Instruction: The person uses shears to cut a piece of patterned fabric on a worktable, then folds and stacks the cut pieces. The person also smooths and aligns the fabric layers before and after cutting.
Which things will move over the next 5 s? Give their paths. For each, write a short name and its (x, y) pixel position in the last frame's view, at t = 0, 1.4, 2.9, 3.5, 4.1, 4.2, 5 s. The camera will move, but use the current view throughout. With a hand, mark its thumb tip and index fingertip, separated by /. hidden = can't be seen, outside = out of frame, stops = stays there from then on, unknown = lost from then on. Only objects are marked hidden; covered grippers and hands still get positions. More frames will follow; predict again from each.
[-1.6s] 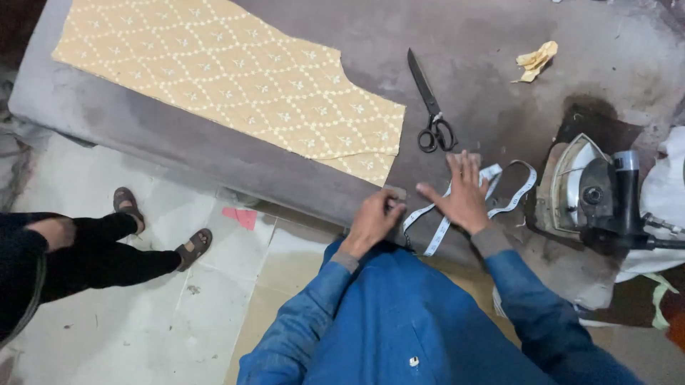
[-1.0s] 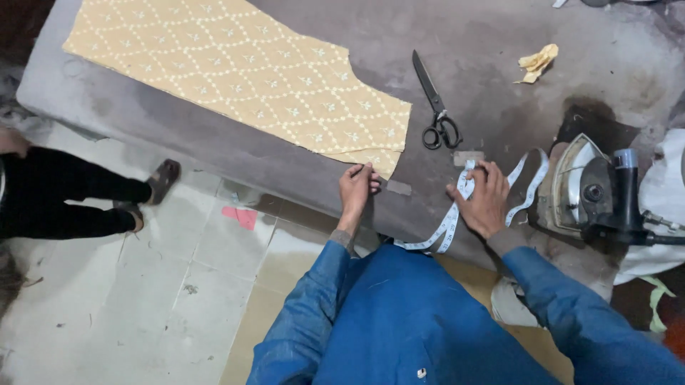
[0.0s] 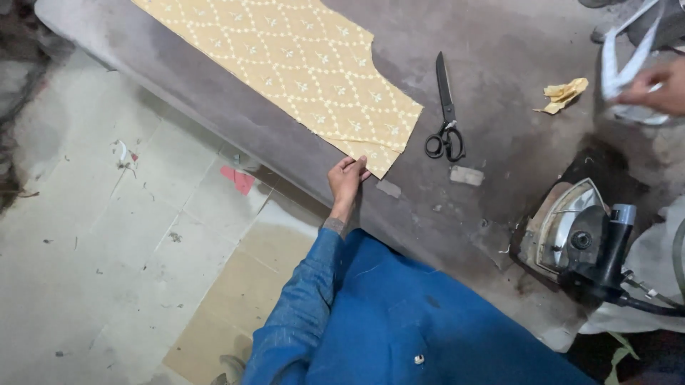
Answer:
black tailor's shears: (447, 115) (487, 163) (428, 157) (428, 155) (416, 148) stops
white measuring tape: (629, 64) (564, 91) stops
large yellow patterned fabric panel: (284, 56) (318, 76) (335, 87) (329, 84) stops
left hand: (365, 157)/(361, 162) (390, 160)/(386, 164) (393, 155)/(391, 161) (393, 154)/(391, 161) (388, 149)/(386, 157) (389, 149)/(386, 157) (376, 151)/(375, 162)
right hand: (591, 117)/(619, 124) (498, 172)/(518, 185) (441, 165)/(461, 175) (439, 162)/(461, 169) (425, 157)/(448, 166) (424, 157)/(447, 166) (429, 157)/(454, 157)

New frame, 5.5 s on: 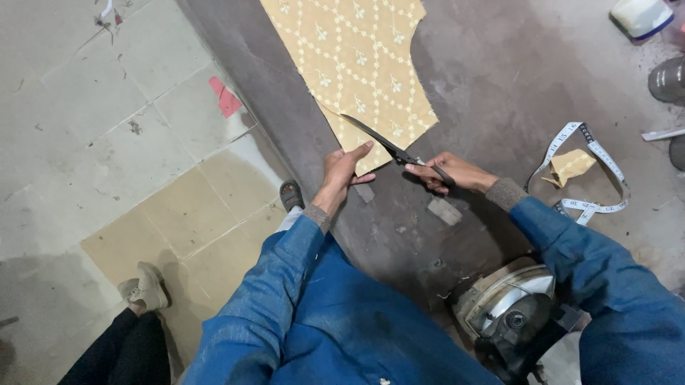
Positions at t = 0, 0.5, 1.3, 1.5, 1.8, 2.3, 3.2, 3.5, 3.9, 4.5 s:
black tailor's shears: (400, 156) (400, 152) (395, 148) (388, 146) (389, 147) (386, 144) (389, 147) (382, 145) (370, 143) (369, 145)
left hand: (366, 147)/(362, 156) (366, 147)/(362, 155) (351, 133)/(348, 137) (350, 132)/(347, 136) (351, 133)/(348, 136) (352, 130)/(349, 133) (338, 123)/(339, 129) (336, 127)/(336, 131) (336, 128)/(336, 132) (326, 119)/(325, 121)
right hand: (409, 168)/(435, 184) (410, 165)/(437, 178) (402, 161)/(430, 173) (397, 159)/(425, 173) (395, 161)/(423, 172) (394, 157)/(421, 168) (397, 163)/(425, 174) (388, 156)/(414, 173) (371, 153)/(398, 171) (368, 157)/(394, 174)

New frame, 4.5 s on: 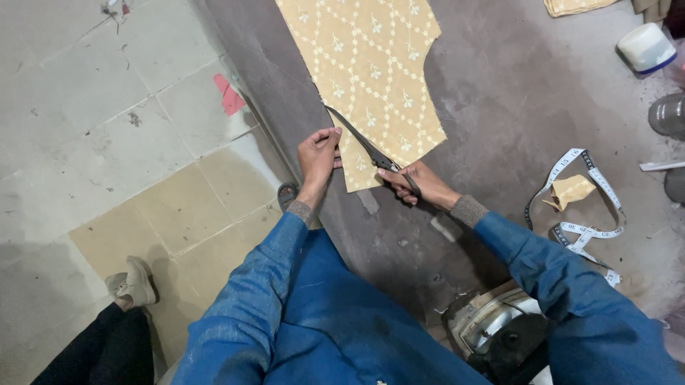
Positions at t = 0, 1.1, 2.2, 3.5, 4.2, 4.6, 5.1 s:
black tailor's shears: (380, 159) (375, 156) (481, 160) (337, 175) stops
large yellow patterned fabric panel: (362, 59) (359, 53) (351, 27) outside outside stops
triangular yellow fabric offcut: (356, 166) (356, 166) (457, 210) stops
left hand: (338, 130)/(336, 131) (339, 131)/(338, 131) (383, 161)/(381, 158) (312, 71)/(313, 81) (313, 78)/(311, 85) (315, 75)/(314, 85) (317, 73)/(314, 83)
right hand: (378, 172)/(403, 190) (372, 173)/(396, 189) (468, 182)/(486, 210) (323, 196)/(340, 220) stops

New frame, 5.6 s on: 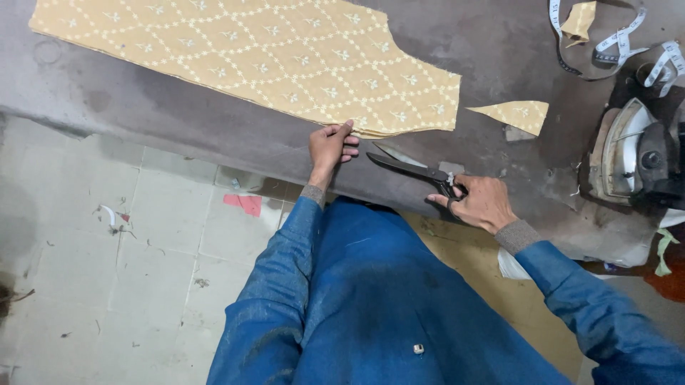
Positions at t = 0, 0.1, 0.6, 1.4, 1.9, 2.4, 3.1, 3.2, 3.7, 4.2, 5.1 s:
black tailor's shears: (430, 173) (430, 173) (423, 168) (403, 148) (402, 140) (398, 137) (398, 139) (398, 139) (399, 139) (396, 140) (390, 140)
left hand: (352, 124)/(352, 132) (351, 124)/(352, 132) (359, 133)/(358, 133) (273, 123)/(273, 112) (305, 117)/(304, 116) stops
right hand: (435, 196)/(463, 200) (435, 196)/(462, 201) (427, 190)/(453, 195) (415, 169)/(440, 166) (414, 161)/(439, 157) (411, 158)/(436, 151) (408, 156)/(434, 154) (408, 156)/(434, 155) (409, 156)/(435, 156) (403, 159)/(432, 156) (399, 162)/(427, 158)

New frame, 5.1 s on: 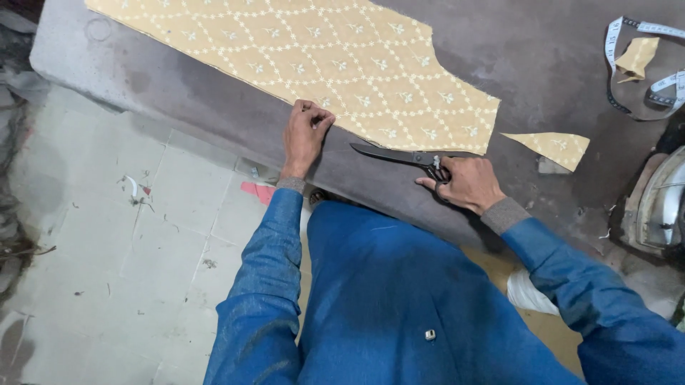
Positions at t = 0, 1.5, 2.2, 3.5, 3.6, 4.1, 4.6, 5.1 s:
black tailor's shears: (415, 158) (402, 150) (401, 151) (443, 169) (461, 174) (534, 165) (549, 153) (546, 161)
large yellow patterned fabric panel: (293, 50) (289, 52) (290, 52) (288, 36) (289, 34) stops
left hand: (333, 119)/(330, 120) (331, 120)/(330, 121) (332, 121)/(330, 120) (349, 135)/(349, 125) (351, 130)/(349, 125) (352, 117)/(347, 118) (362, 134)/(368, 133) (367, 143)/(371, 132)
right hand: (421, 182)/(450, 181) (409, 168)/(436, 170) (406, 168)/(434, 173) (454, 190)/(479, 190) (471, 195)/(494, 196) (523, 188)/(536, 204) (536, 193)/(550, 188) (412, 170)/(413, 160)

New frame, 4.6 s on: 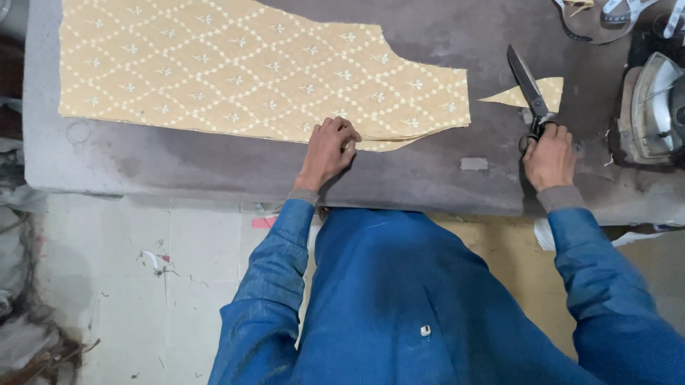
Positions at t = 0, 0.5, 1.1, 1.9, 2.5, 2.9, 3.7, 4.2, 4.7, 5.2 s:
large yellow patterned fabric panel: (252, 75) (255, 72) (256, 72) (262, 71) (266, 70) (268, 69) (267, 59) (245, 66) (252, 66) (259, 69)
left hand: (353, 144)/(357, 140) (359, 150)/(360, 139) (380, 150)/(380, 146) (376, 141)/(375, 139) (373, 146)/(371, 139) (374, 147)/(372, 139) (303, 33)/(305, 28) (248, 54)/(212, 30) (243, 71)/(212, 84) (226, 34)/(206, 43)
right hand: (534, 142)/(547, 133) (410, 161)/(408, 151) (404, 156)/(403, 148) (412, 145)/(415, 133) (426, 131)/(426, 123) (428, 128)/(428, 123) (435, 61)/(466, 42) (415, 94)/(432, 99) (397, 115)/(412, 123) (427, 98)/(460, 90)

